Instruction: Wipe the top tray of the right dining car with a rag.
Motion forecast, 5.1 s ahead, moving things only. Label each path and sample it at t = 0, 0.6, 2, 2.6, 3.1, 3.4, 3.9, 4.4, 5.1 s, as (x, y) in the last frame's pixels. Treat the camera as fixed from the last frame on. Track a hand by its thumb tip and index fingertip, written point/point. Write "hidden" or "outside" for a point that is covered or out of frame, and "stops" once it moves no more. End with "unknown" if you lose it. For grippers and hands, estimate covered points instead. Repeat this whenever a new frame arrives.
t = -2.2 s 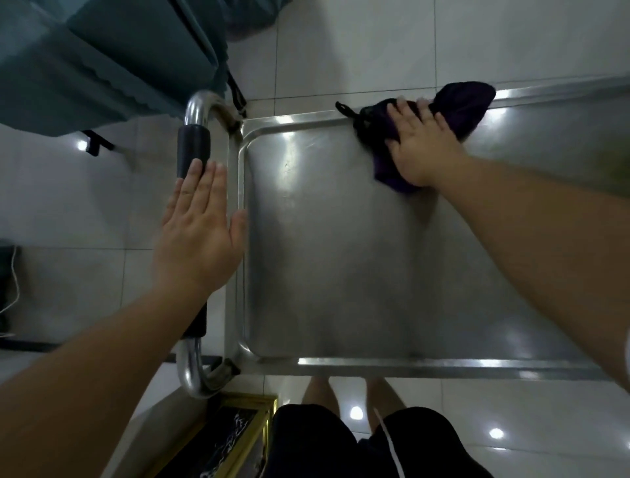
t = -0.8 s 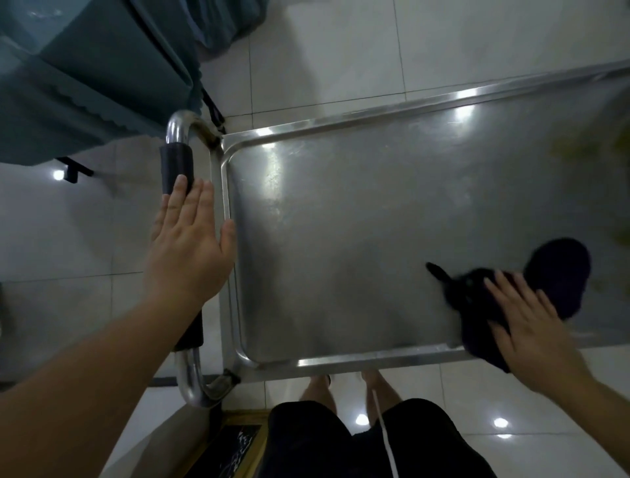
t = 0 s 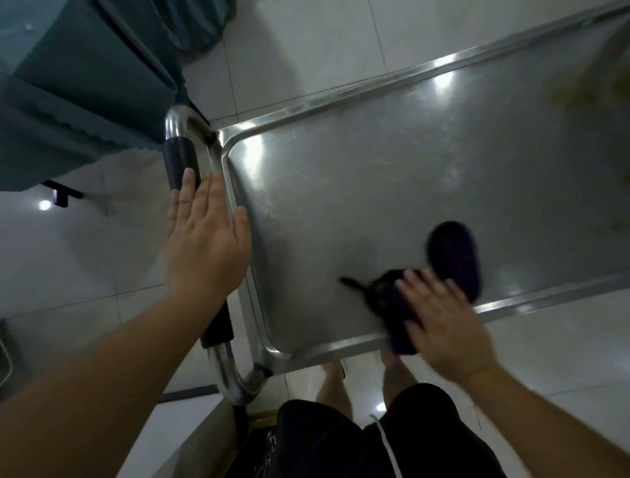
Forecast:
dark purple rag: (421, 286) (274, 287) (464, 133) (276, 185) (379, 97) (239, 158) (357, 261) (424, 261) (438, 263)
left hand: (237, 204)/(209, 171) (238, 204)/(210, 171) (239, 204)/(214, 169) (236, 205)/(215, 172) (238, 205)/(216, 173) (235, 208)/(214, 178) (235, 203)/(212, 171) (243, 213)/(241, 180) (404, 240)/(391, 205)
right hand: (409, 320)/(403, 279) (244, 337)/(236, 298) (446, 130)/(472, 109) (269, 197)/(258, 167) (341, 93)/(365, 70) (219, 206)/(213, 170) (350, 297)/(336, 262) (407, 294)/(399, 257) (421, 295)/(413, 256)

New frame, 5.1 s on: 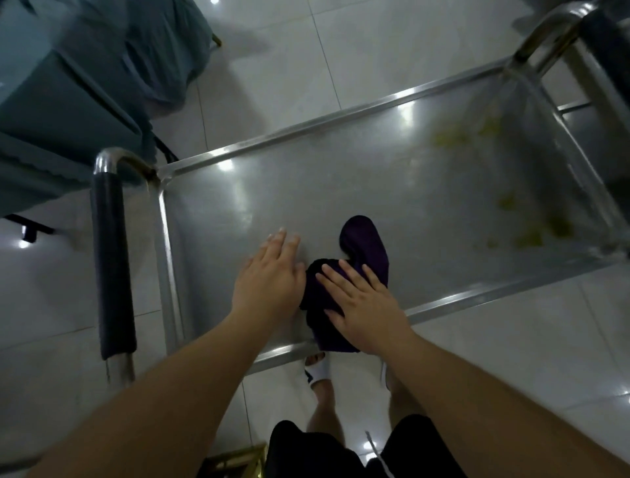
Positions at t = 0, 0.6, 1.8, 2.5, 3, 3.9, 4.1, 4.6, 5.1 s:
dark purple rag: (345, 281) (537, 233) (494, 181) (513, 123) (376, 136) (356, 127) (476, 82) (569, 212) (495, 136)
left hand: (302, 259)/(293, 229) (353, 227)/(331, 203) (351, 233)/(329, 206) stops
right hand: (329, 310)/(324, 275) (524, 253)/(516, 220) (462, 178)/(491, 162) (498, 121)/(520, 99) (373, 150)/(361, 123) (349, 141)/(342, 114) (462, 90)/(470, 64) (552, 220)/(556, 191) (468, 151)/(470, 125)

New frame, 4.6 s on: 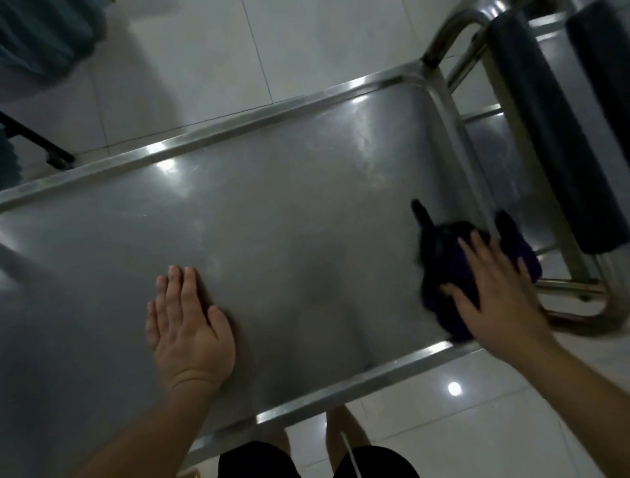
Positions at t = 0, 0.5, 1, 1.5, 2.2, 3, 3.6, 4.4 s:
dark purple rag: (471, 274) (392, 171) (375, 209) (347, 269) (297, 282) (192, 196) (208, 355) outside
left hand: (211, 309)/(183, 271) (211, 309)/(182, 271) (210, 308)/(181, 272) (211, 309)/(183, 271) (210, 306)/(181, 269) (115, 345)/(87, 307) (115, 340)/(88, 303) outside/(105, 444)
right hand: (450, 286)/(460, 243) (359, 192)/(366, 152) (343, 238)/(351, 194) (318, 304)/(320, 257) (272, 321)/(274, 268) (155, 219)/(168, 174) (183, 391)/(190, 337) outside

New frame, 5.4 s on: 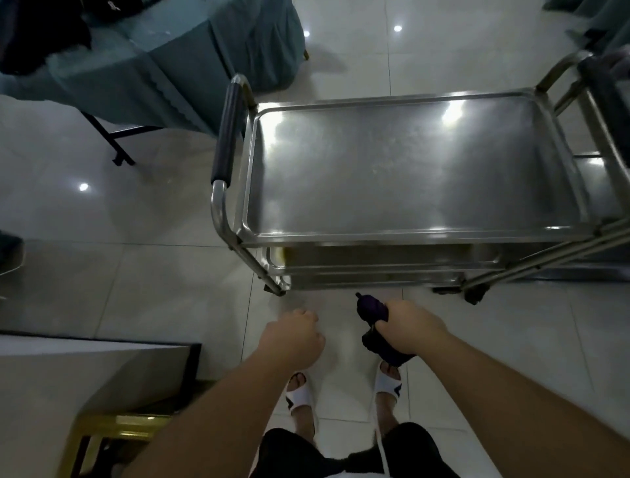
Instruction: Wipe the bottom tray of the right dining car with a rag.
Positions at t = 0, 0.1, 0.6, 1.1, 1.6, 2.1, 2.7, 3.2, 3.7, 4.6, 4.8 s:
dark purple rag: (381, 327) (365, 331) (326, 317) (296, 269) (284, 255) (324, 251) (296, 246) (381, 240) (272, 227) (273, 236) (277, 248)
left hand: (320, 329)/(313, 317) (304, 333)/(299, 321) (285, 319)/(280, 308) (264, 278)/(250, 274) (256, 255)/(253, 257) stops
right hand: (380, 320)/(387, 328) (365, 324)/(371, 332) (325, 310)/(329, 304) (296, 267)/(299, 255) (268, 262)/(265, 248) (313, 256)/(315, 244) (275, 254)/(282, 238) (369, 236)/(379, 229) (264, 235)/(263, 223) (262, 243)/(259, 230) (267, 263)/(262, 248)

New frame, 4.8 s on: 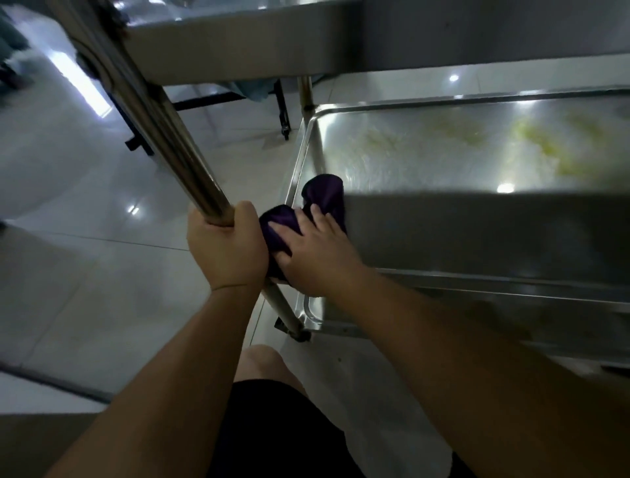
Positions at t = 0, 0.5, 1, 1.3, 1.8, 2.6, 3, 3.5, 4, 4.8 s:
dark purple rag: (303, 222) (428, 231) (540, 235) outside (609, 249) (559, 189) outside (552, 198) outside (430, 187)
left hand: (239, 208)/(232, 219) (246, 214)/(233, 216) (464, 264)/(452, 220) (530, 233)/(505, 206) (530, 242)/(510, 210) (528, 248)/(501, 213) (538, 246)/(503, 212) (532, 246)/(501, 222) (474, 238)/(458, 217) (331, 236)/(320, 215)
right hand: (276, 250)/(272, 219) (410, 250)/(408, 219) (519, 253)/(513, 221) outside (595, 267)/(569, 236) (537, 201)/(532, 177) outside (542, 212)/(535, 192) outside (417, 198)/(421, 176)

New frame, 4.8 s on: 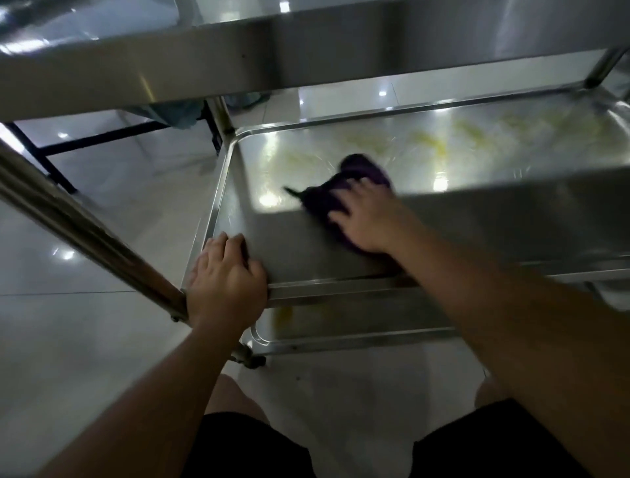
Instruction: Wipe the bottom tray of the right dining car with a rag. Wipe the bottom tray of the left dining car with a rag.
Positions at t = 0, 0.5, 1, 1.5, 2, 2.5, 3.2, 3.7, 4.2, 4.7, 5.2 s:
dark purple rag: (345, 197) (333, 246) (351, 263) (415, 370) hidden hidden outside outside outside outside outside
left hand: (252, 256)/(242, 237) (251, 259)/(240, 239) (257, 257)/(241, 235) (234, 374)/(235, 337) unknown
right hand: (333, 209)/(336, 187) (307, 269)/(317, 239) (356, 304)/(353, 266) (475, 371)/(429, 349) unknown

